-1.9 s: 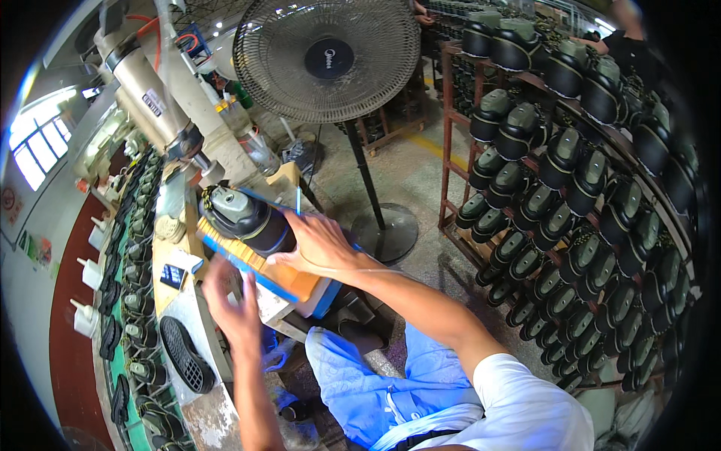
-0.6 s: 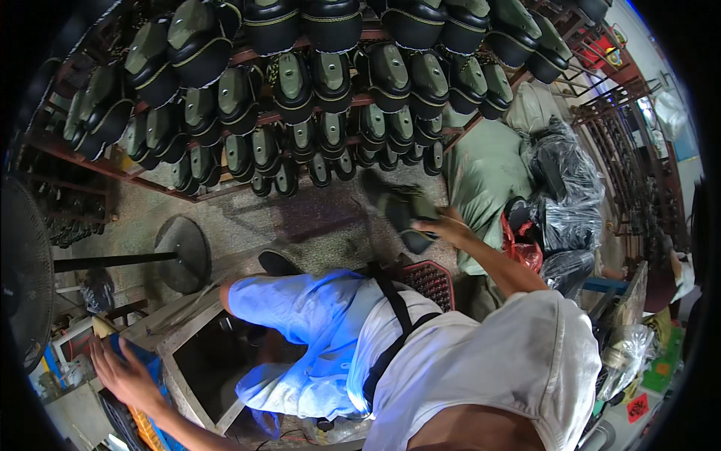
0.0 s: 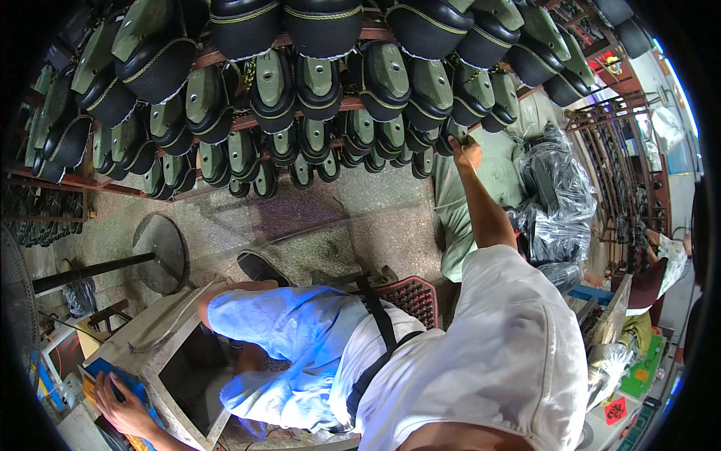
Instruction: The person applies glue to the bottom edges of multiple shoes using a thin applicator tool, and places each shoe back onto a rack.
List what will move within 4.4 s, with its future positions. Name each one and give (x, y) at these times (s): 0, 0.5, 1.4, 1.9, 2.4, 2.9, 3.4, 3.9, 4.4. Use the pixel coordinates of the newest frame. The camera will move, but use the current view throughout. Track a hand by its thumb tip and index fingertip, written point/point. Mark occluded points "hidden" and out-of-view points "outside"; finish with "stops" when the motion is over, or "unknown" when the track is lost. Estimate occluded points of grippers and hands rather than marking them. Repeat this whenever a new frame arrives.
black shoe upper on green last: (420, 135) (370, 139) (176, 427) outside (113, 441) (116, 446) stops
black rubber sole: (113, 434) (113, 434) (113, 434) (121, 439) (132, 434) (133, 438) stops
thin applicator pen with tube: hidden (411, 128) (187, 333) (77, 393) (78, 397) hidden hidden hidden (78, 397)
orange and blue turntable block: (122, 406) (128, 414) (148, 428) stops
left hand: (108, 376)/(101, 375) (112, 379)/(106, 379) (201, 403)/(138, 383) outside outside outside outside outside outside
right hand: (448, 135)/(462, 138) (377, 128)/(398, 127) (242, 379)/(192, 365) (117, 426)/(84, 401) (116, 419)/(91, 405) (115, 411)/(92, 401) (111, 410)/(88, 395) (104, 420)/(84, 402) (105, 420)/(88, 401)

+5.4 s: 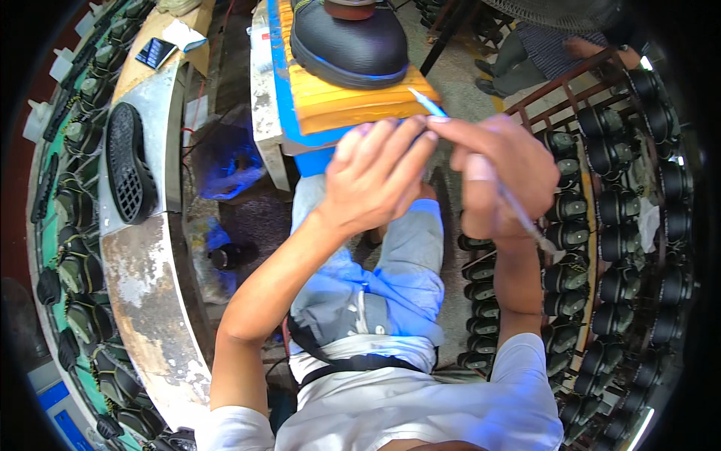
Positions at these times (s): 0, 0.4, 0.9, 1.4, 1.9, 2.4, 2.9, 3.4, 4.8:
black shoe upper on green last: (349, 39) (368, 25) (297, 47) (311, 11) (355, 10) (322, 4) outside (346, 4) outside
black rubber sole: (347, 77) (356, 56) (296, 84) (309, 29) (341, 41) (330, 36) (340, 24) (346, 36) (332, 17)
thin applicator pen with tube: (462, 141) (423, 93) (388, 104) (352, 43) (404, 79) (324, 65) (374, 35) (456, 57) hidden
orange and blue turntable block: (344, 99) (350, 87) (313, 106) (317, 65) (345, 82) (314, 77) (333, 57) (335, 66) (339, 68)
left hand: (411, 167)/(425, 136) (461, 162)/(477, 135) (340, 161)/(337, 144) (243, 81)/(189, 70) (278, 66)/(252, 44) (200, 103)/(209, 91) (199, 83)/(207, 68) (198, 52)/(210, 44) outside
right hand: (476, 147)/(445, 110) (432, 100)/(405, 76) (395, 107)/(366, 91) (355, 45)/(335, 31) (418, 91)/(395, 66) (335, 69)/(310, 54) (374, 42)/(360, 25) (458, 63)/(446, 47) (358, 41)/(392, 1)

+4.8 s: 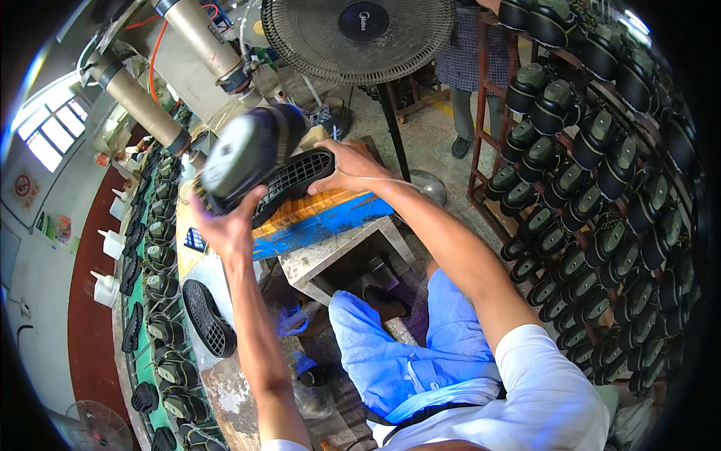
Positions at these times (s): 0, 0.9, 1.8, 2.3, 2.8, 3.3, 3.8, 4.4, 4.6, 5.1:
black shoe upper on green last: (250, 156) (537, 342) (594, 327) hidden hidden hidden hidden hidden hidden hidden
black shoe upper on green last: hidden (580, 286) (580, 286) (570, 303) (537, 295) (391, 245) (231, 189) (276, 166) (277, 166) (271, 171)
black rubber sole: (291, 184) (279, 177) (279, 177) (279, 177) (279, 177) (279, 177) (287, 181) (294, 191) (294, 191) (285, 197)
orange and blue turntable block: (315, 214) (317, 218) (320, 195) (350, 175) (310, 209) (310, 209) (310, 209) (310, 209) (310, 209) (303, 220)
left hand: (264, 185)/(208, 169) (412, 167)/(411, 148) (376, 165)/(368, 159) (385, 165)/(373, 159) (467, 282)/(492, 241) (296, 254)/(267, 219) (220, 243)/(183, 211) (254, 217)/(225, 178) (259, 219)/(225, 180) (227, 220)/(221, 187)
right hand: (313, 192)/(321, 144) (532, 360)/(552, 354) (581, 283)/(591, 286) (569, 291)/(574, 303) (527, 320)/(545, 299) (366, 305)/(365, 265) (315, 181)/(318, 144) (331, 172)/(327, 139) (329, 174)/(325, 141) (333, 169)/(328, 143)

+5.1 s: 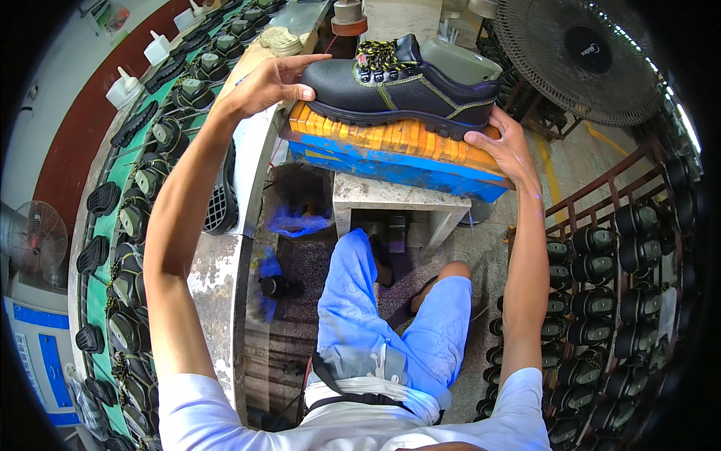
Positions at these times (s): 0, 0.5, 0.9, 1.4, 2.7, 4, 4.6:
black shoe upper on green last: (400, 83) (404, 86) (406, 85) (401, 90) (453, 135) (375, 117) (409, 99)
black rubber sole: (394, 120) (397, 119) (398, 118) (394, 120) (436, 167) hidden (412, 131)
thin applicator pen with tube: hidden hidden hidden (496, 107) (502, 230) hidden (405, 164)
orange and blue turntable block: (392, 153) (397, 151) (402, 151) (397, 154) (423, 186) (378, 188) (392, 162)
left hand: (316, 97)/(330, 58) (317, 92)/(328, 62) (317, 93)/(322, 62) (311, 95)/(318, 65) (481, 258)/(493, 236) (340, 166)/(324, 139) (295, 158)/(302, 147)
right hand: (464, 134)/(470, 105) (463, 134)/(473, 102) (471, 123)/(474, 96) (467, 125)/(472, 99) (502, 228)/(489, 210) (426, 207)/(432, 197) (405, 167)/(397, 152)

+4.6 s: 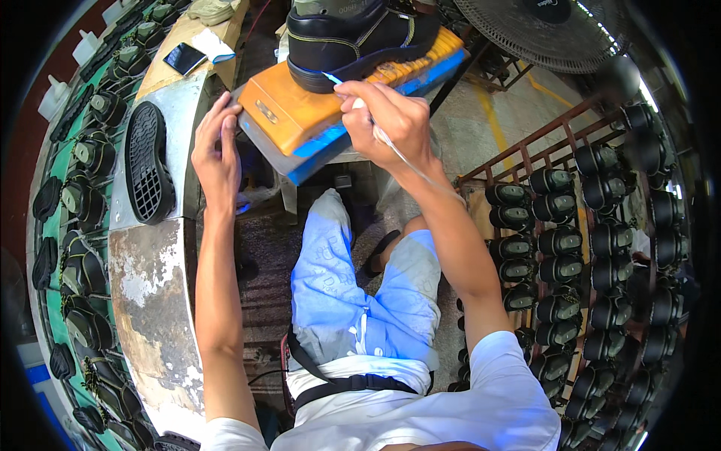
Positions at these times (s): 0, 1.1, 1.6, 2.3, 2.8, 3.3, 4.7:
black shoe upper on green last: (355, 39) (362, 40) (410, 23) (339, 43) hidden hidden outside
black rubber sole: (360, 69) (358, 73) (421, 66) (343, 81) hidden hidden (392, 47)
thin applicator pen with tube: (356, 101) (477, 95) (490, 110) hidden hidden hidden hidden
left hand: (230, 116)/(237, 104) (224, 79)/(231, 70) (342, 234)/(339, 206) (324, 431)/(313, 421) (309, 407)/(296, 394) (315, 422)/(308, 400) (422, 9)/outside
right hand: (356, 105)/(346, 89) (479, 94)/(471, 85) (469, 125)/(474, 93) (407, 66)/(406, 41) (394, 64)/(403, 43) unknown

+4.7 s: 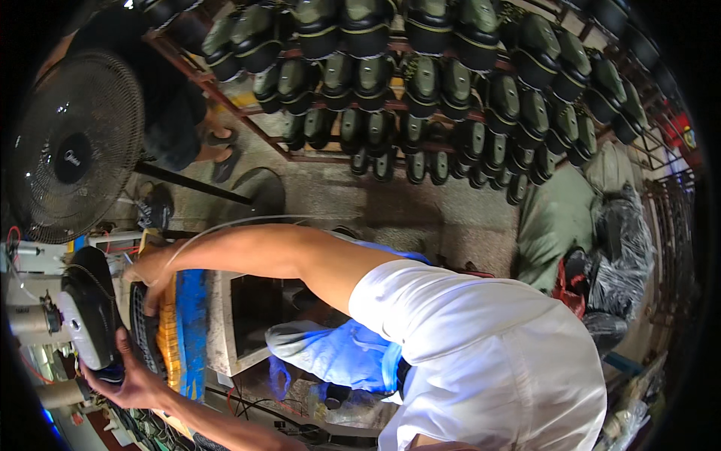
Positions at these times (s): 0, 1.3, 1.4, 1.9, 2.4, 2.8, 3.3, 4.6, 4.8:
black shoe upper on green last: hidden (365, 146) (365, 146) (377, 175) (226, 344) (138, 375) (136, 337) (140, 331) (135, 328)
black rubber sole: (144, 329) (149, 353) (149, 353) (149, 353) (149, 353) (150, 349) (156, 351) (159, 356) (155, 348)
thin applicator pen with tube: hidden hidden hidden hidden (204, 267) (131, 276) (130, 274) hidden hidden
orange and blue turntable block: (182, 327) (181, 317) (179, 317) (149, 332) (149, 332) (149, 332) (149, 332) (167, 386) (161, 382)
left hand: (117, 347)/(90, 363) (168, 284)/(165, 274) (170, 284)/(166, 273) (207, 273)/(201, 261) (191, 383)/(158, 371) (173, 410)/(142, 418) (164, 382)/(130, 378) (162, 373)/(140, 374) (162, 367)/(132, 369)
right hand: (149, 320)/(133, 297) (394, 168)/(392, 180) (376, 149)/(373, 157) (403, 207)/(399, 201) (244, 292)/(215, 278) (157, 310)/(135, 292) (158, 308)/(137, 286) (158, 302)/(139, 282) (158, 305)/(136, 289)

